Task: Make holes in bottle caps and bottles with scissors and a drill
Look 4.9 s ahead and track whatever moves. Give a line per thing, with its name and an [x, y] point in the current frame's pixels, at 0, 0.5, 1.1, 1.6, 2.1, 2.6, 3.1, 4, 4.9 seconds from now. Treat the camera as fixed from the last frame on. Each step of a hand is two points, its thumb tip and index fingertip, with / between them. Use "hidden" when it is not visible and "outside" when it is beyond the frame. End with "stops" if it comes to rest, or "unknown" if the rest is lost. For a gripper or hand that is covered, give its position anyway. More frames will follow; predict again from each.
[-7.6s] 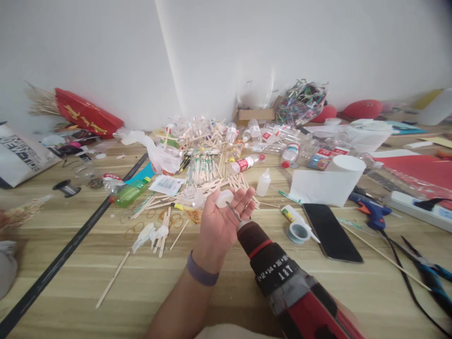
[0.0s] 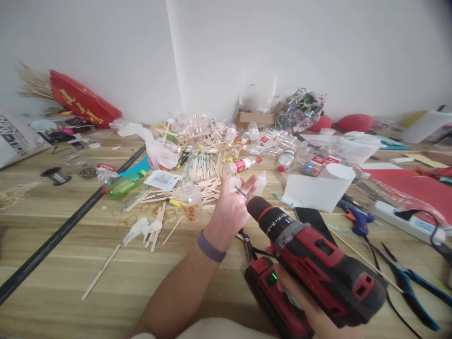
red and black cordless drill: [307, 264] [357, 217] [443, 137] [302, 145] [287, 153] stops
white plastic bottle cap: [234, 185] [238, 187] [232, 220] [231, 237] [233, 246] hidden hidden [229, 235] [251, 250]
thin wooden skewer: [172, 231] [172, 231] [172, 231] [172, 231] [172, 231] [180, 219] [111, 180] [254, 254] [244, 243]
left hand: [222, 175]/[240, 180] [226, 176]/[245, 182] [239, 214]/[235, 212] [239, 235]/[237, 232] [236, 250]/[240, 244] [179, 224]/[177, 230] [145, 202]/[142, 203] [223, 225]/[237, 223] [263, 256]/[259, 236]

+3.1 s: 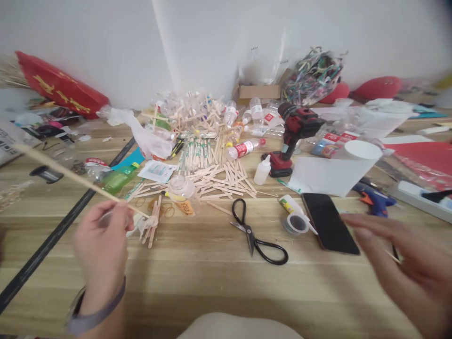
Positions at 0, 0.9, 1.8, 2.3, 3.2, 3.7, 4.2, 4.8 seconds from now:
white plastic bottle cap: hidden [228, 231] [252, 251] [275, 245] [281, 234] [278, 243] [255, 271] [226, 264]
thin wooden skewer: [81, 181] [256, 250] [245, 240] [268, 226] [277, 212] [270, 219] [245, 250] [217, 251]
left hand: [126, 203]/[124, 204] [221, 220]/[236, 218] [266, 262]/[262, 235] [218, 226]/[222, 222] [226, 227]/[233, 229] [236, 235]/[233, 231] [272, 293]/[262, 256] [244, 282]/[227, 248]
right hand: [351, 230]/[340, 219] [279, 268]/[263, 254] [254, 257]/[252, 265] [277, 242]/[275, 254] [276, 234]/[276, 251] [278, 238]/[279, 256] [255, 271]/[249, 280] [243, 266]/[236, 270]

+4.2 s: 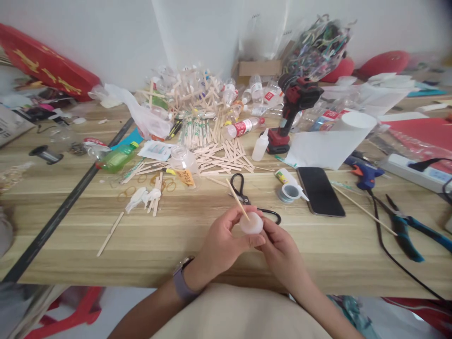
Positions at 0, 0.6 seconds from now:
white plastic bottle cap: [251, 223] [225, 218]
thin wooden skewer: [243, 210] [216, 214]
left hand: [266, 236]/[258, 211] [241, 228]/[226, 207]
right hand: [251, 224]/[246, 232] [241, 224]/[234, 228]

